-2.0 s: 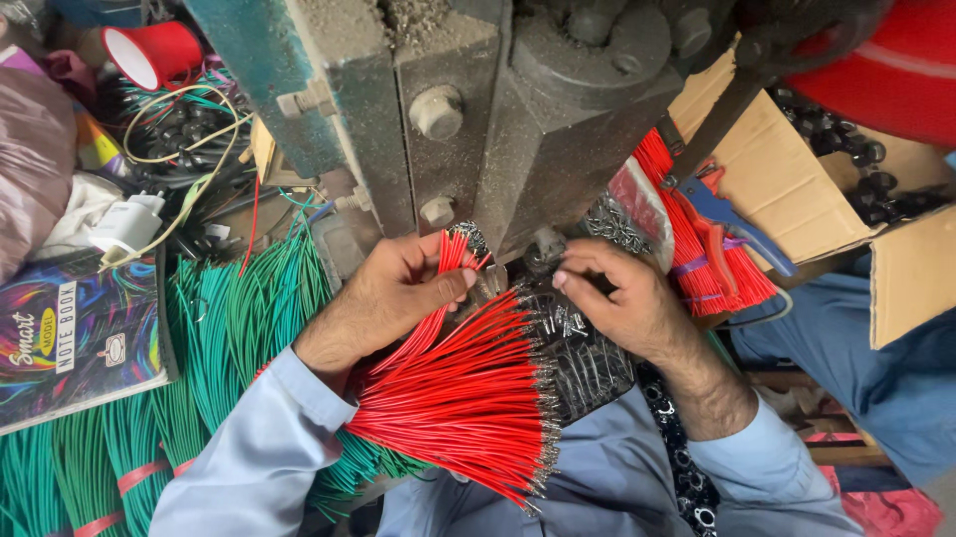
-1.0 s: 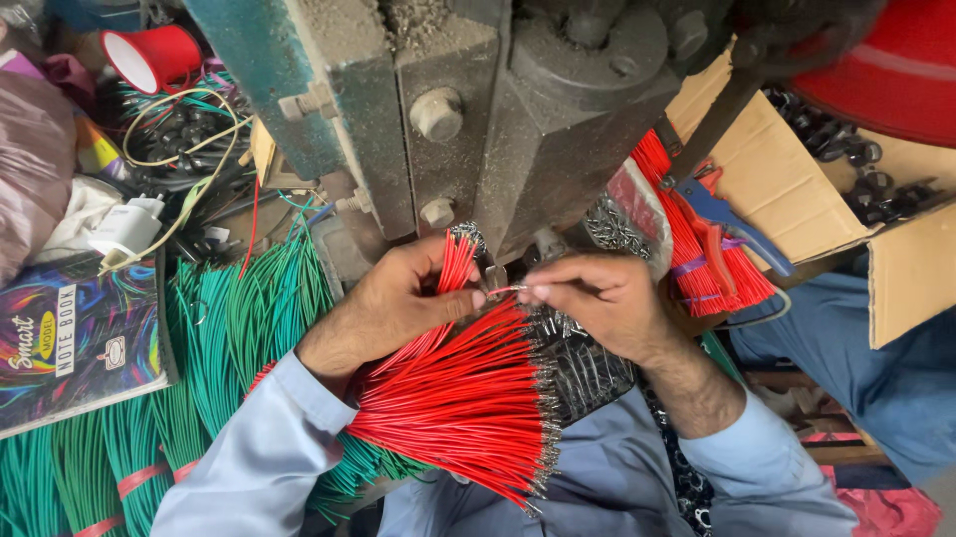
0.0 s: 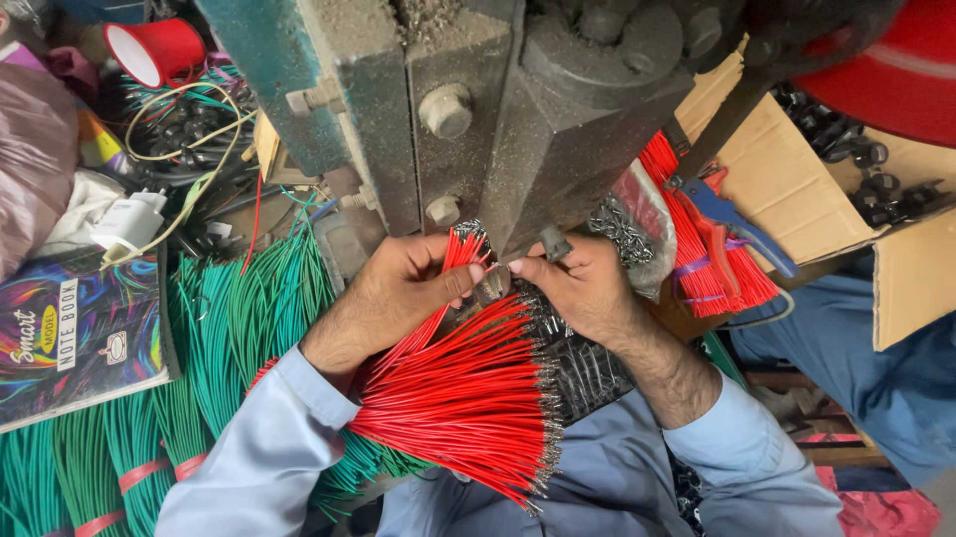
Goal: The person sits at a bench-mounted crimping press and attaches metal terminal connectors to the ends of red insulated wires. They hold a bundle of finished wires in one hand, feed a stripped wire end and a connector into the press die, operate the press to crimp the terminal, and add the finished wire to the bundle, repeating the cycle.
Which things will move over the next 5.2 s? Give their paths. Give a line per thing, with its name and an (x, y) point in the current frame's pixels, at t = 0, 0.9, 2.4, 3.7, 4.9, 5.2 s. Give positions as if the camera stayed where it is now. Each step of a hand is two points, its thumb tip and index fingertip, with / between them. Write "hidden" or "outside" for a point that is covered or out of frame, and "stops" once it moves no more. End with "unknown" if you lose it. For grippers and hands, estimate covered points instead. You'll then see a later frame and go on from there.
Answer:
right hand: (517, 267)/(523, 273) (538, 288)/(532, 277) (521, 267)/(519, 266) (523, 267)/(528, 269) (556, 332)/(554, 314) (572, 295)/(567, 289)

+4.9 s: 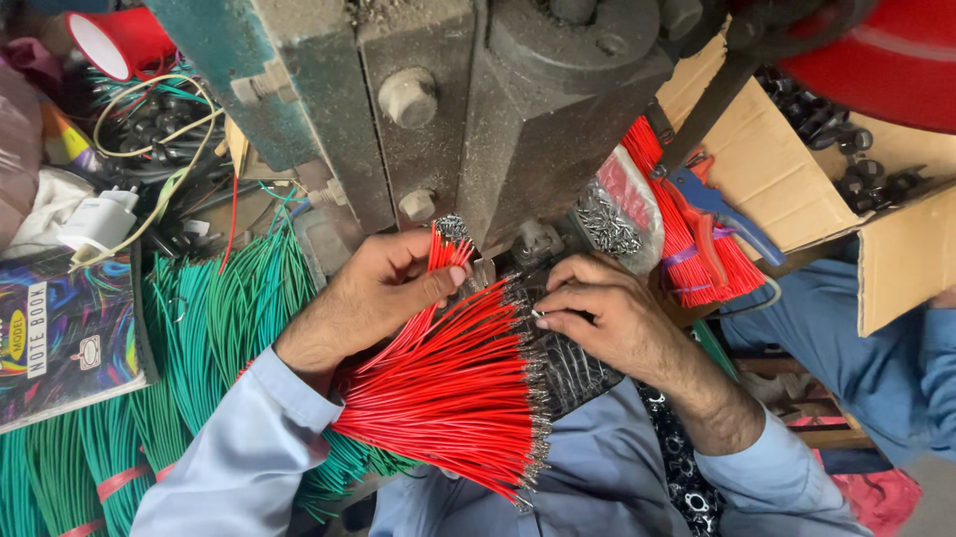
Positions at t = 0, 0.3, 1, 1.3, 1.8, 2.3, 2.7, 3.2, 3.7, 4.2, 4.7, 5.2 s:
left hand: (459, 279)/(471, 272) (463, 284)/(464, 275) (461, 274)/(466, 275) (457, 274)/(466, 272) (462, 275)/(471, 270) (460, 274)/(469, 269) (455, 274)/(464, 271) (467, 293)/(460, 280) (463, 279)/(466, 269) (464, 269)/(464, 277) (456, 273)/(460, 279) (465, 298)/(471, 285)
right hand: (545, 324)/(543, 306) (561, 287)/(555, 281) (508, 262)/(514, 260) (508, 263)/(509, 264) (550, 291)/(546, 281) (514, 259)/(516, 258) (510, 262)/(518, 262) (551, 289)/(541, 277) (566, 282)/(557, 269) (512, 259)/(515, 258) (515, 274)/(512, 266) (553, 276)/(548, 270)

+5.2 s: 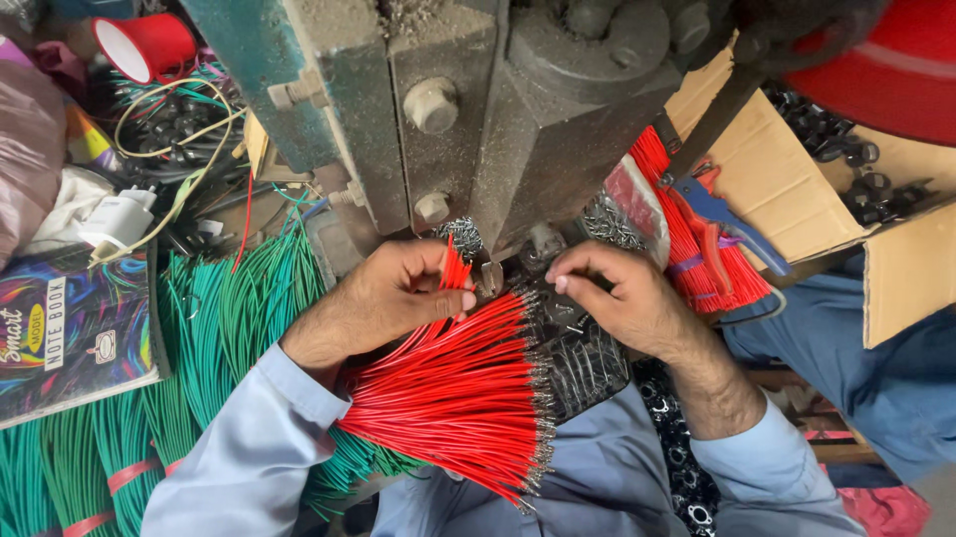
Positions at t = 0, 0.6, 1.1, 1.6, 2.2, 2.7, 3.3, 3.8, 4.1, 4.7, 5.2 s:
left hand: (471, 302)/(477, 290) (476, 273)/(477, 273) (478, 272)/(480, 274) (477, 285)/(477, 274) (470, 277)/(473, 278) (468, 277)/(470, 280) (477, 287)/(475, 278) (471, 280)/(472, 279) (470, 272)/(473, 274) (476, 297)/(472, 281) (469, 287)/(468, 282)
right hand: (559, 282)/(554, 276) (514, 264)/(516, 263) (511, 265)/(520, 268) (524, 281)/(516, 272) (551, 263)/(539, 255) (513, 267)/(519, 265) (576, 313)/(571, 301) (543, 264)/(534, 255) (519, 261)/(522, 262) (538, 291)/(527, 280) (562, 275)/(554, 268)

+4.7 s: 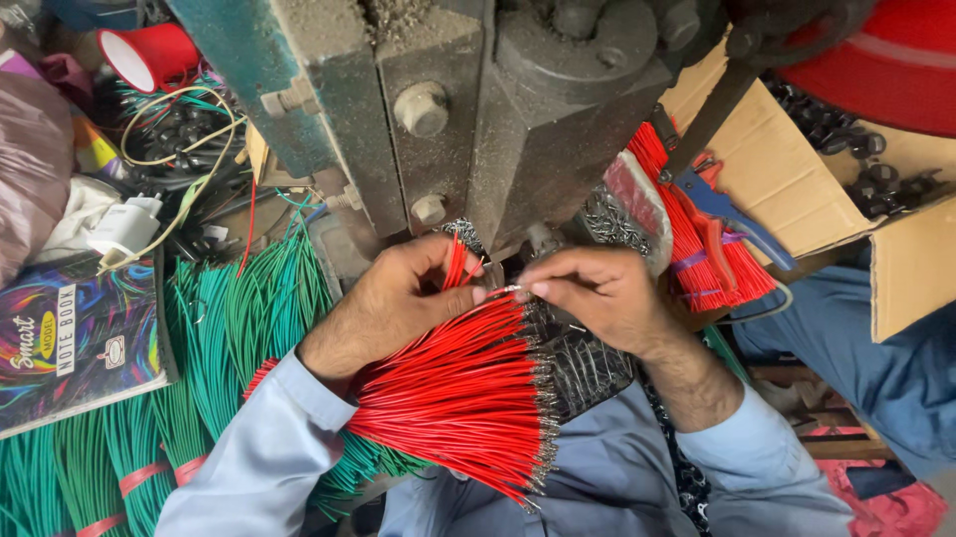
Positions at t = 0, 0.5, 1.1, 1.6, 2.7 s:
left hand: (479, 297)/(475, 281) (471, 287)/(471, 282) (469, 277)/(470, 282) (477, 303)/(471, 286) (473, 275)/(472, 279)
right hand: (541, 290)/(530, 279) (564, 273)/(557, 267) (516, 261)/(517, 263) (578, 325)/(565, 313) (512, 266)/(520, 268)

